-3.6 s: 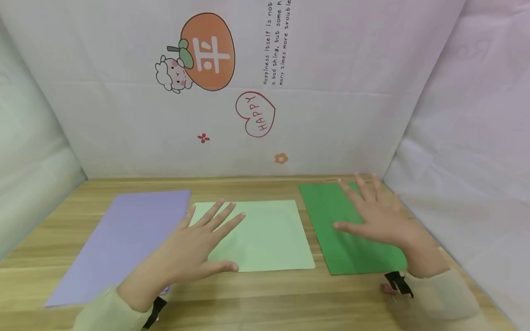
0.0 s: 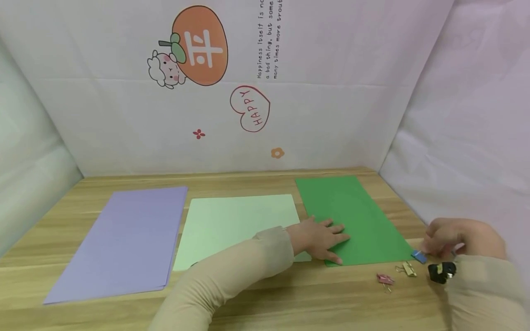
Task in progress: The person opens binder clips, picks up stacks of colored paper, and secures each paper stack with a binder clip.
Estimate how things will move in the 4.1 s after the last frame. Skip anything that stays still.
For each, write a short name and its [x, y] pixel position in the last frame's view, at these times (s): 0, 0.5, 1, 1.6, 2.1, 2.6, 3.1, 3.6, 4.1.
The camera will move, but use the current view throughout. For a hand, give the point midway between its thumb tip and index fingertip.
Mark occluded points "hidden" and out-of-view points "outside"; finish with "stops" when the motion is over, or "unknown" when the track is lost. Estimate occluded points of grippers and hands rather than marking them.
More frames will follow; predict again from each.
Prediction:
blue binder clip: [420, 257] [416, 242] [413, 236] [406, 226] [405, 224] [403, 223] [400, 220] stops
left hand: [352, 251] [352, 251] [351, 249] [322, 217] [324, 205] [327, 210] [319, 201] [317, 196] unknown
right hand: [433, 246] [430, 239] [420, 232] [415, 227] [414, 224] [411, 223] [408, 221] [407, 220] [408, 215]

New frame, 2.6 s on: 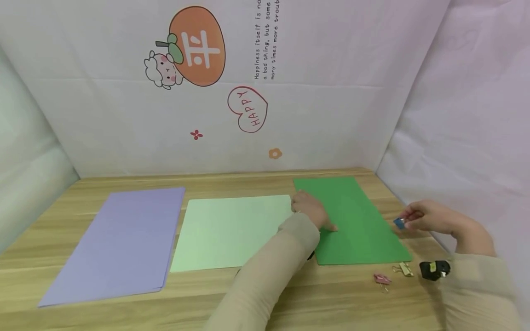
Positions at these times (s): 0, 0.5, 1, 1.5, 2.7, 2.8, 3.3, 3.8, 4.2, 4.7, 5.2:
dark green paper stack: [348, 219] [342, 216] [343, 213] hidden [320, 197] [317, 194] [307, 186] [289, 174] [275, 163] [255, 154] [257, 155]
blue binder clip: [400, 223] [397, 221] [396, 221] [397, 217] [381, 188] [379, 186] [368, 169] [349, 153] [335, 144] [325, 152] [320, 156]
left hand: [325, 211] [317, 202] [314, 197] unknown
right hand: [408, 224] [405, 221] [404, 220] [405, 215] [391, 189] [389, 186] [378, 171] [360, 154] [346, 143] [336, 151] [332, 154]

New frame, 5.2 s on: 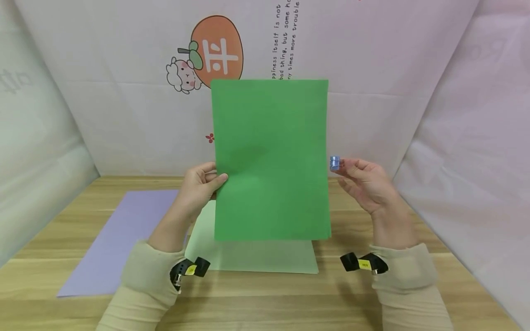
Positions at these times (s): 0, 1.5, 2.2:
dark green paper stack: [272, 160] [279, 164] [296, 158]
blue binder clip: [335, 164] [332, 162] [350, 156]
left hand: [234, 171] [241, 174] [255, 179]
right hand: [347, 162] [343, 161] [361, 153]

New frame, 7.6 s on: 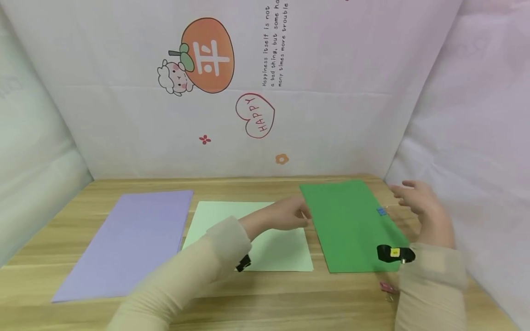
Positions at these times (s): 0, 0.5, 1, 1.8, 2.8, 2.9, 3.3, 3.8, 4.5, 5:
pink binder clip: [388, 288] [388, 288] [388, 288] [384, 286] [380, 275] [380, 273] [379, 274] [377, 257] [351, 221] [332, 207]
left hand: [315, 222] [282, 247] [258, 251] [257, 255] unknown

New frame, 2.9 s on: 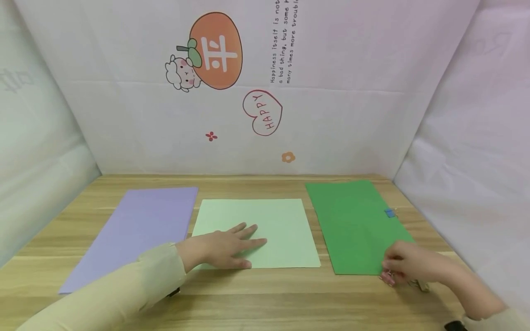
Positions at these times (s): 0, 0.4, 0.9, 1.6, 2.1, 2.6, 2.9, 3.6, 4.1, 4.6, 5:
pink binder clip: [388, 277] [387, 278] [385, 261] [359, 222] [339, 208] [324, 198] [328, 197] [330, 197] [331, 196] [333, 196] [338, 190]
right hand: [391, 272] [392, 278] [390, 260] [362, 224] [344, 210] [330, 199] [333, 198] [335, 198] [335, 199] [337, 196] [342, 188]

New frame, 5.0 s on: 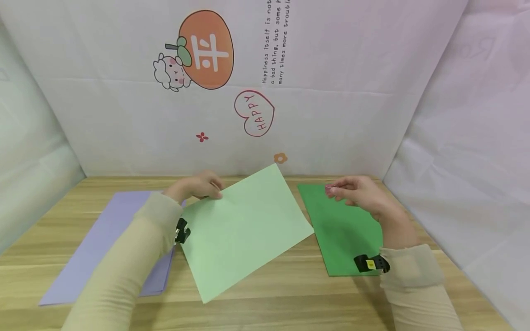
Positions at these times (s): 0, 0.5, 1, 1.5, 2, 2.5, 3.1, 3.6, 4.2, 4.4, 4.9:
pale green paper stack: [243, 228] [236, 207] [232, 185] [242, 172] [245, 167] [249, 167] [250, 167] [250, 167] [253, 167] stops
pink binder clip: [330, 191] [334, 179] [334, 171] [322, 166] [310, 160] [306, 166] [303, 167] [302, 169] [298, 170] [298, 169] [301, 166]
left hand: [227, 196] [214, 179] [205, 172] [208, 169] [208, 169] [211, 169] [212, 171] [213, 170] stops
right hand: [334, 189] [338, 179] [341, 170] [327, 164] [316, 157] [313, 162] [311, 164] [310, 167] [305, 167] [305, 167] [307, 163]

